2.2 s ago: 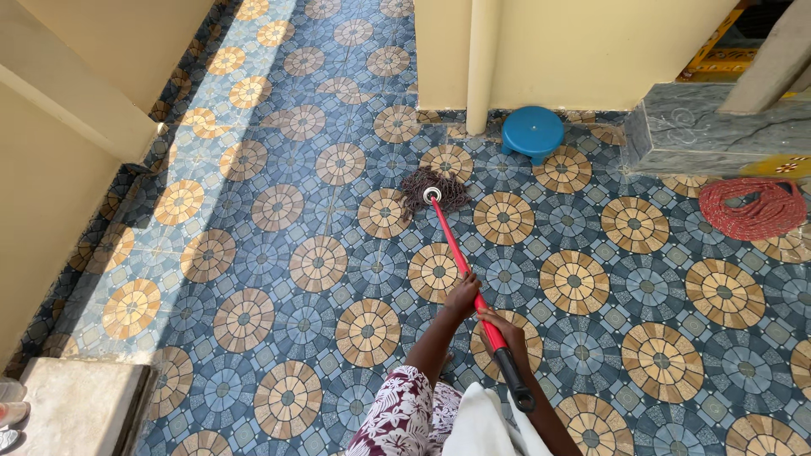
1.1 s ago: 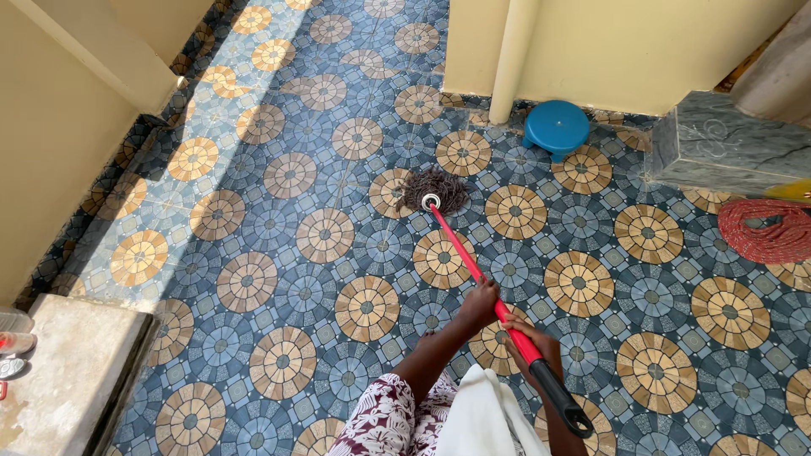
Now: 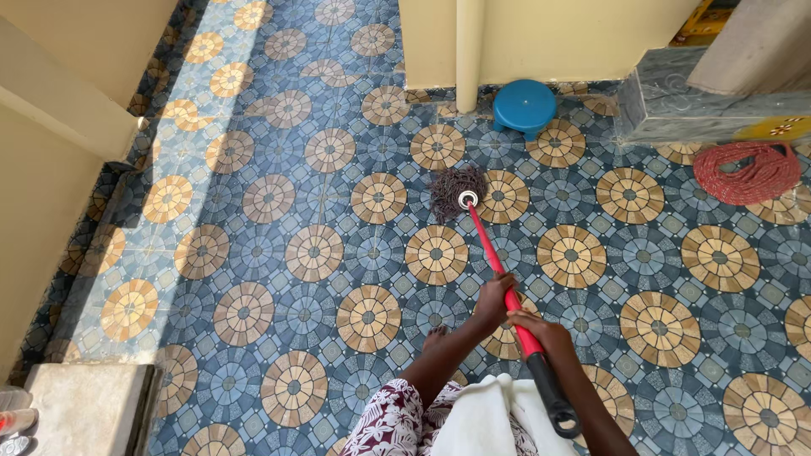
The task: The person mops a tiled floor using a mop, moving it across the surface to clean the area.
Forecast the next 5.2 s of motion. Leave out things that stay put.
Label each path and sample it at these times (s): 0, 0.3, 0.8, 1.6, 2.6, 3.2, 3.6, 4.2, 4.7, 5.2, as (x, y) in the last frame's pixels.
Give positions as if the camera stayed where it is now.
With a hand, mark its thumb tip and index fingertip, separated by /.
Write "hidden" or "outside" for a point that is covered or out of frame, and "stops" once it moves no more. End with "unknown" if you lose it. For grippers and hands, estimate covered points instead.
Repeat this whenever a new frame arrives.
red-handled string mop: (494, 261) (537, 279) (561, 287) (553, 281) (538, 218) (546, 244) (570, 272) (561, 253) (567, 256) (561, 246)
left hand: (518, 297)/(516, 285) (553, 324)/(553, 313) (570, 331)/(570, 324) (572, 330)/(573, 324) (577, 264)/(568, 261) (585, 296)/(575, 288) (611, 324)/(601, 318) (587, 298)/(586, 290) (596, 311)/(595, 298) (589, 292)/(586, 285)
right hand: (522, 341)/(511, 322) (546, 367)/(545, 344) (559, 388)/(550, 365) (571, 374)/(579, 360) (580, 284)/(579, 277) (584, 325)/(582, 320) (613, 366)/(611, 364) (599, 335)/(599, 331) (610, 343)/(613, 342) (602, 325)/(602, 322)

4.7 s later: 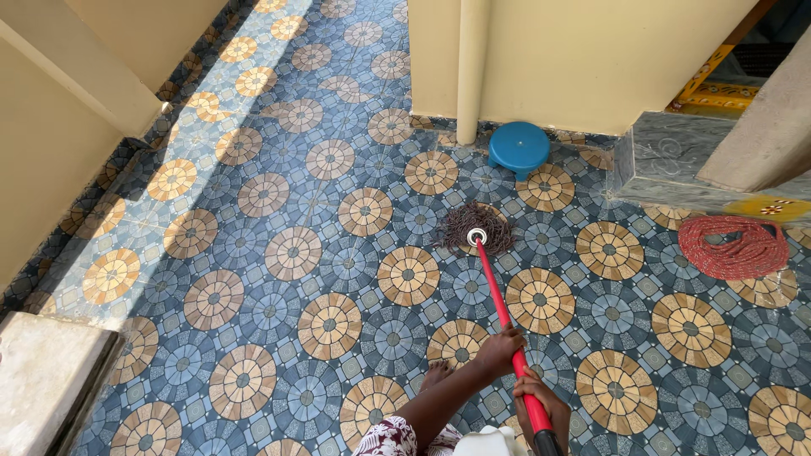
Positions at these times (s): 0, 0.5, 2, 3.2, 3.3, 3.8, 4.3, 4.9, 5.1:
red-handled string mop: (498, 298) (494, 286) (510, 311) (571, 352) (575, 345) (602, 337) (611, 378) (614, 314) (619, 315)
left hand: (520, 359)/(522, 345) (519, 338)/(516, 330) (535, 363)/(532, 357) (592, 406)/(585, 398) (588, 398)/(582, 390) (605, 396)/(616, 379) (631, 449)/(625, 433) (617, 379)/(620, 367) (633, 397)/(630, 377)
right hand: (516, 393)/(517, 392) (512, 373)/(511, 370) (511, 404)/(514, 397) outside/(578, 455) (566, 447)/(573, 443) (597, 431)/(600, 428) outside (617, 411)/(623, 399) (650, 430)/(657, 420)

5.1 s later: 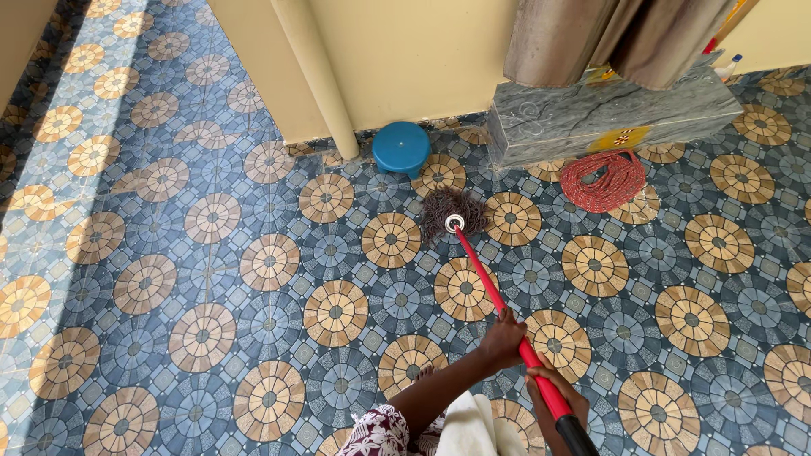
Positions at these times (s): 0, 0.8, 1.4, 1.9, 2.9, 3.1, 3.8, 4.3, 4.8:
red-handled string mop: (489, 286) (493, 267) (475, 258) (517, 319) (551, 341) (547, 305) (544, 323) (532, 326) (499, 336)
left hand: (524, 352)/(518, 335) (528, 328)/(523, 314) (505, 305)/(502, 297) (558, 387)/(548, 375) (582, 417)/(576, 396) (571, 361)/(568, 342) (580, 392)/(577, 375) (567, 381)/(557, 366) (548, 380)/(538, 364)
right hand: (529, 382)/(531, 370) (529, 353)/(533, 341) (494, 335)/(497, 325) (561, 428)/(563, 416) outside/(607, 453) (577, 388)/(583, 378) (596, 432)/(598, 421) (588, 424)/(591, 409) (560, 418)/(562, 408)

